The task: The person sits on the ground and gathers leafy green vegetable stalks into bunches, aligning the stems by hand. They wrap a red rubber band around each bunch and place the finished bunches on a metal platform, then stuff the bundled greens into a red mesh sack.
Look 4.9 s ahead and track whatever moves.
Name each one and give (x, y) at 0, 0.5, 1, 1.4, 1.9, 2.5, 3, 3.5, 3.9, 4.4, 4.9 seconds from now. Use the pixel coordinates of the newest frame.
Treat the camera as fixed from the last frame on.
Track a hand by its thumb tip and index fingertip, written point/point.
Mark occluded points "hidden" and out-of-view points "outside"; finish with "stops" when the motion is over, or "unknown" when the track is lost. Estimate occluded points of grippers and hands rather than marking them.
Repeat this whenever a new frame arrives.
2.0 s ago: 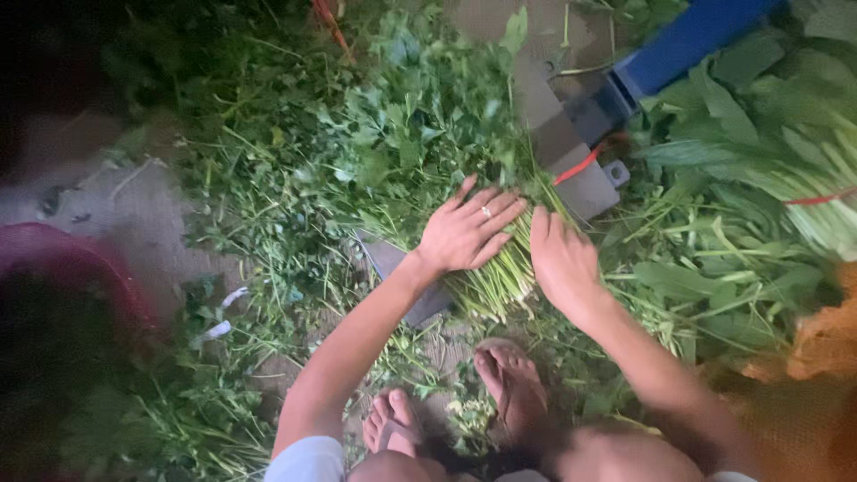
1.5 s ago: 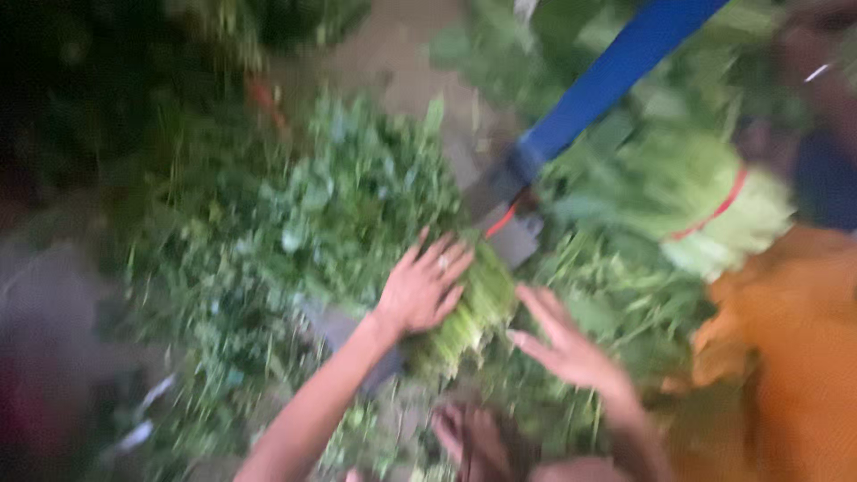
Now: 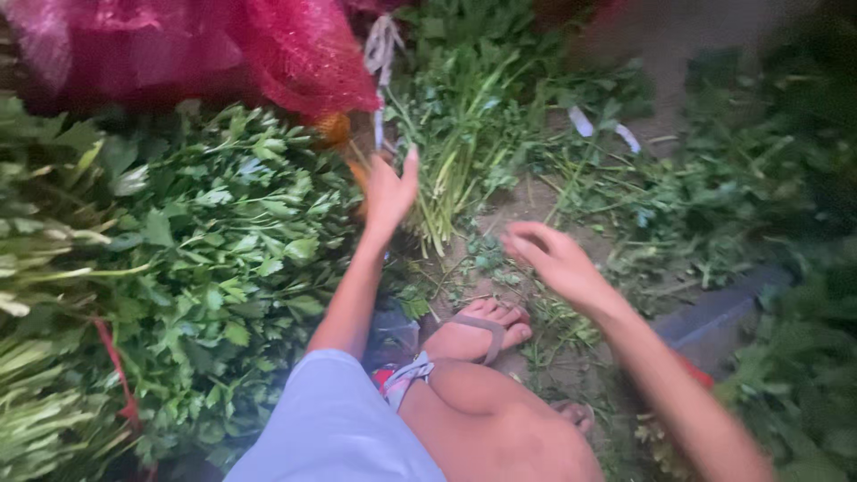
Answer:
small handful of celery stalks: (442, 154) (443, 150) (443, 149) (429, 150) (424, 144) (593, 182) (585, 145) (599, 168) (611, 179) (622, 183) (606, 189)
left hand: (415, 149)/(388, 151) (445, 195)/(446, 171) (453, 190)/(451, 178) (434, 186)/(432, 180) (422, 174)/(435, 172) (536, 256)/(540, 233) (576, 264)/(579, 249) (617, 262)/(613, 258) (613, 275)/(612, 274) (603, 282)/(595, 278) (606, 258)/(595, 273)
right hand: (521, 244)/(512, 234) (478, 174)/(479, 168) (453, 201)/(490, 164) (450, 201)/(494, 161) (447, 207)/(481, 170) (550, 280)/(584, 224) (599, 280)/(644, 233) (632, 275)/(655, 262) (614, 251)/(618, 243) (806, 242)/(818, 249) (849, 273)/outside

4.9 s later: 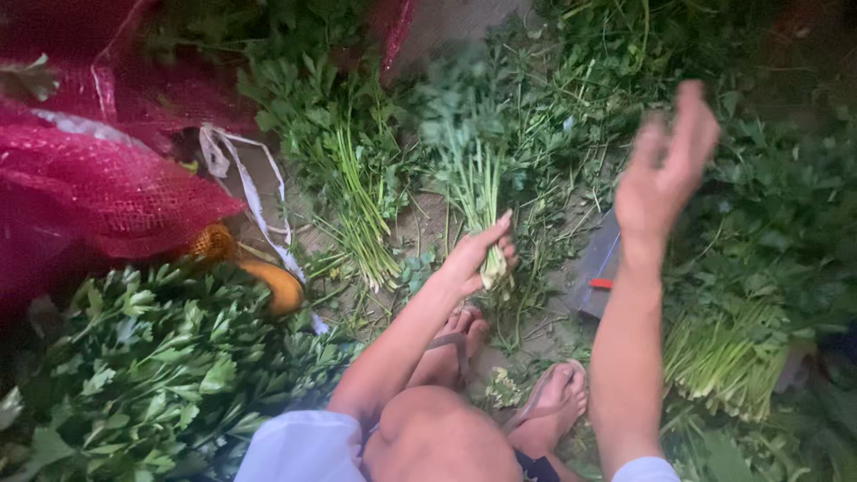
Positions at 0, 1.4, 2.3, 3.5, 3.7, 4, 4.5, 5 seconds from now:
small handful of celery stalks: (471, 161) outside hidden hidden hidden hidden hidden hidden
red plastic tie strip: (603, 284) (603, 284) (603, 284) (625, 312) (621, 316) (617, 310) (829, 388) (836, 379)
left hand: (504, 217)/(503, 234) (752, 440)/(805, 443) (750, 397)/(807, 400) (627, 342)/(630, 323) (626, 339)/(632, 312) (616, 330)/(629, 299) (618, 304)/(630, 279) (608, 304)/(637, 278)
right hand: (650, 141)/(672, 104) (822, 454)/(850, 451) (810, 463)/(828, 453) (813, 400)/(815, 385) (812, 391)/(816, 380) (810, 384)/(820, 373) (790, 404)/(785, 396) (826, 403)/(826, 386)

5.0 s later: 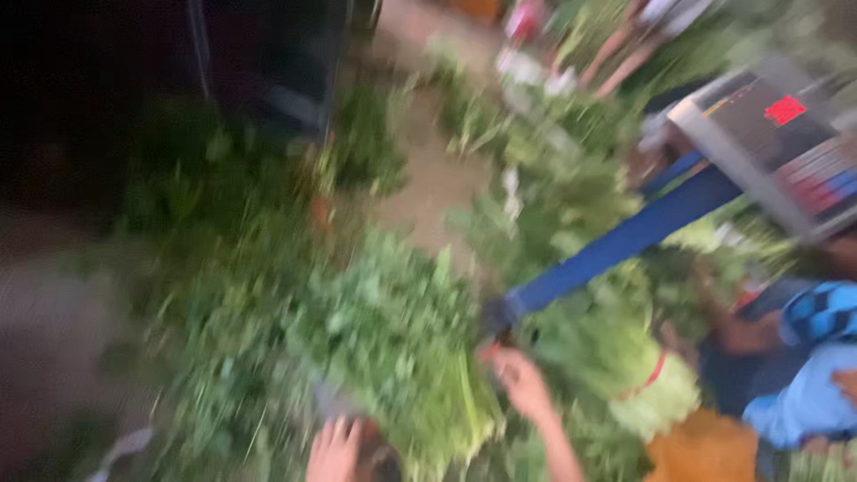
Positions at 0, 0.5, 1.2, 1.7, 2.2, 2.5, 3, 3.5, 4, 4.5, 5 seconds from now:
large bunch of celery: (395, 348) (395, 348) (395, 348) (395, 348) (412, 333) (408, 327) (406, 331) (401, 333) (398, 329) (402, 336) (393, 337)
red plastic tie strip: (487, 351) (376, 429) (376, 427) (383, 429) (456, 396) (428, 394) (448, 366) (455, 371) (469, 397) (462, 382) (445, 402)
left hand: (363, 441)/(360, 404) (356, 449)/(353, 448) (330, 474)/(325, 444) (374, 438)/(382, 436) (476, 392)/(482, 374) (474, 382)/(479, 381) (461, 373)/(457, 393) (452, 370)/(459, 385) (451, 415)/(458, 402) (445, 410)/(451, 405) (432, 415)/(435, 402)
right hand: (498, 367)/(491, 357) (493, 365)/(495, 359) (522, 359)/(509, 347) (511, 362)/(509, 363) (486, 392)/(483, 381) (480, 387)/(478, 364) (477, 375)/(476, 364) (459, 416)/(458, 409) (471, 389)/(463, 382) (479, 365)/(477, 359) (457, 411)/(461, 388)

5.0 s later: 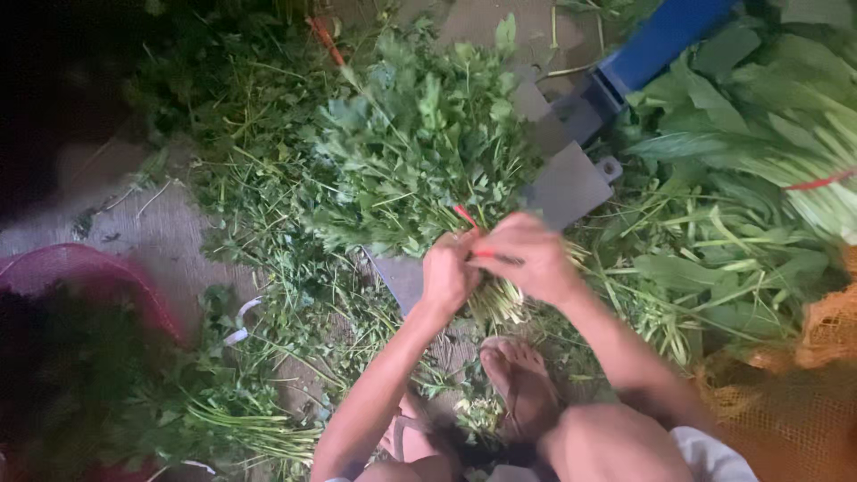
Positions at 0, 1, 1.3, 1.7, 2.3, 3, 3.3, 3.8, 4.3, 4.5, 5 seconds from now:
large bunch of celery: (435, 167) (403, 145) (485, 136) (455, 92) (454, 151) (453, 146) (456, 141) (431, 148) (432, 126) (435, 140) (436, 138)
red plastic tie strip: (478, 244) (458, 243) (454, 238) (448, 229) (467, 200) (481, 218) (493, 211) (475, 198) (448, 191) (446, 180) (457, 186)
left hand: (476, 255)/(478, 240) (483, 251)/(487, 250) (469, 249)/(470, 249) (469, 236)/(462, 247) (478, 215)/(476, 219) (460, 245)/(466, 264) (453, 197)/(463, 195) (488, 216)/(480, 224) (441, 201)/(451, 196) (447, 208)/(452, 204) (436, 216)/(435, 207)
right hand: (480, 258)/(485, 230) (486, 239)/(516, 180) (478, 214)/(501, 172) (461, 252)/(470, 226) (477, 195)/(473, 188) (559, 105)/(541, 121) (563, 112)/(545, 124) (550, 68)/(531, 77) (468, 179)/(472, 194) (449, 175)/(443, 173) (456, 210)/(451, 184)

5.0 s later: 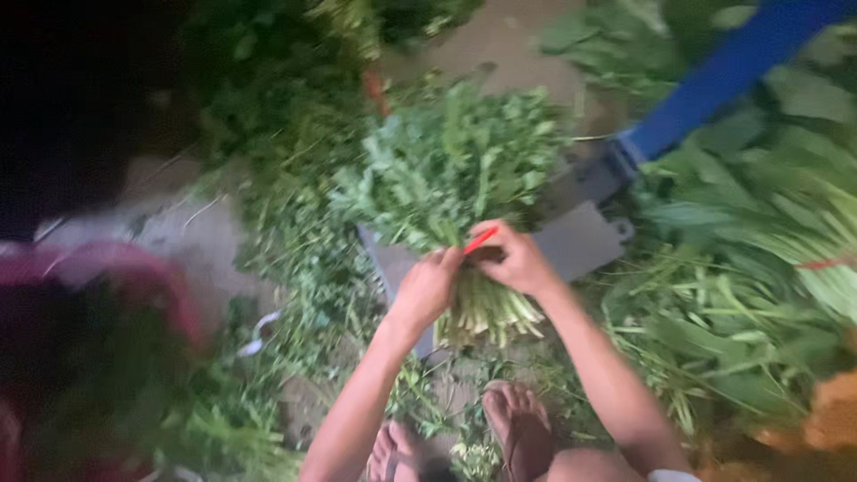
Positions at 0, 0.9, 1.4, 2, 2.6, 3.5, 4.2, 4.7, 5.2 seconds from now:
large bunch of celery: (462, 194) (476, 237) (471, 224) (483, 229) (467, 211) (433, 206) (459, 214) (687, 352) outside
red plastic tie strip: (478, 241) (459, 275) (485, 281) (473, 283) (466, 250) (443, 243) (452, 271) (570, 425) outside
left hand: (455, 267)/(456, 258) (447, 266)/(456, 265) (451, 271)/(455, 274) (442, 271)/(447, 269) (461, 259)/(461, 257) (475, 255)/(477, 247) (432, 291)/(433, 282) (414, 332)/(427, 320) (338, 346)/(350, 340)
right hand: (475, 263)/(472, 238) (464, 276)/(462, 265) (479, 267)/(486, 281) (473, 285)/(474, 291) (478, 263)/(478, 236) (484, 248)/(486, 233) (484, 272)/(485, 267) (558, 402)/(554, 391) (531, 429)/(538, 418)

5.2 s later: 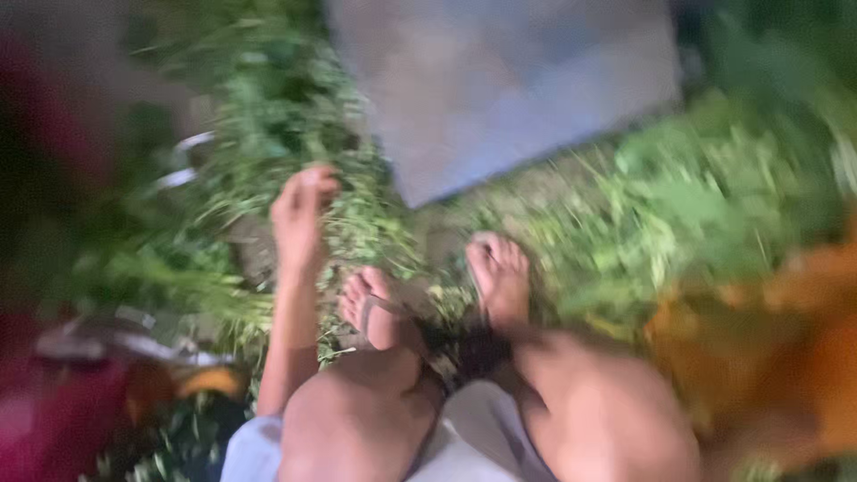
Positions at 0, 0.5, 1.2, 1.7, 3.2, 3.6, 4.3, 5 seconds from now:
large bunch of celery: (711, 468) outside hidden hidden hidden hidden hidden hidden
red plastic tie strip: (656, 450) outside hidden hidden hidden hidden hidden hidden
red plastic tie strip: hidden hidden (617, 209) (540, 180) (535, 191) (525, 177) (529, 171) (516, 168)
thin red plastic tie strip: hidden hidden (632, 332) (559, 273) (681, 292) stops
left hand: (312, 179)/(325, 172) (287, 213)/(297, 218) (507, 241)/(511, 225) (537, 219)/(542, 215) (506, 228)/(508, 234) (498, 224)/(502, 212) (495, 198)/(502, 197) (496, 194)/(498, 202)
right hand: (524, 271)/(531, 260) (591, 390)/(596, 379) (624, 230)/(616, 220) (572, 225)/(570, 202) (542, 194)/(535, 184) (518, 185)/(519, 175) (516, 192)/(507, 186) (514, 191)/(510, 190)

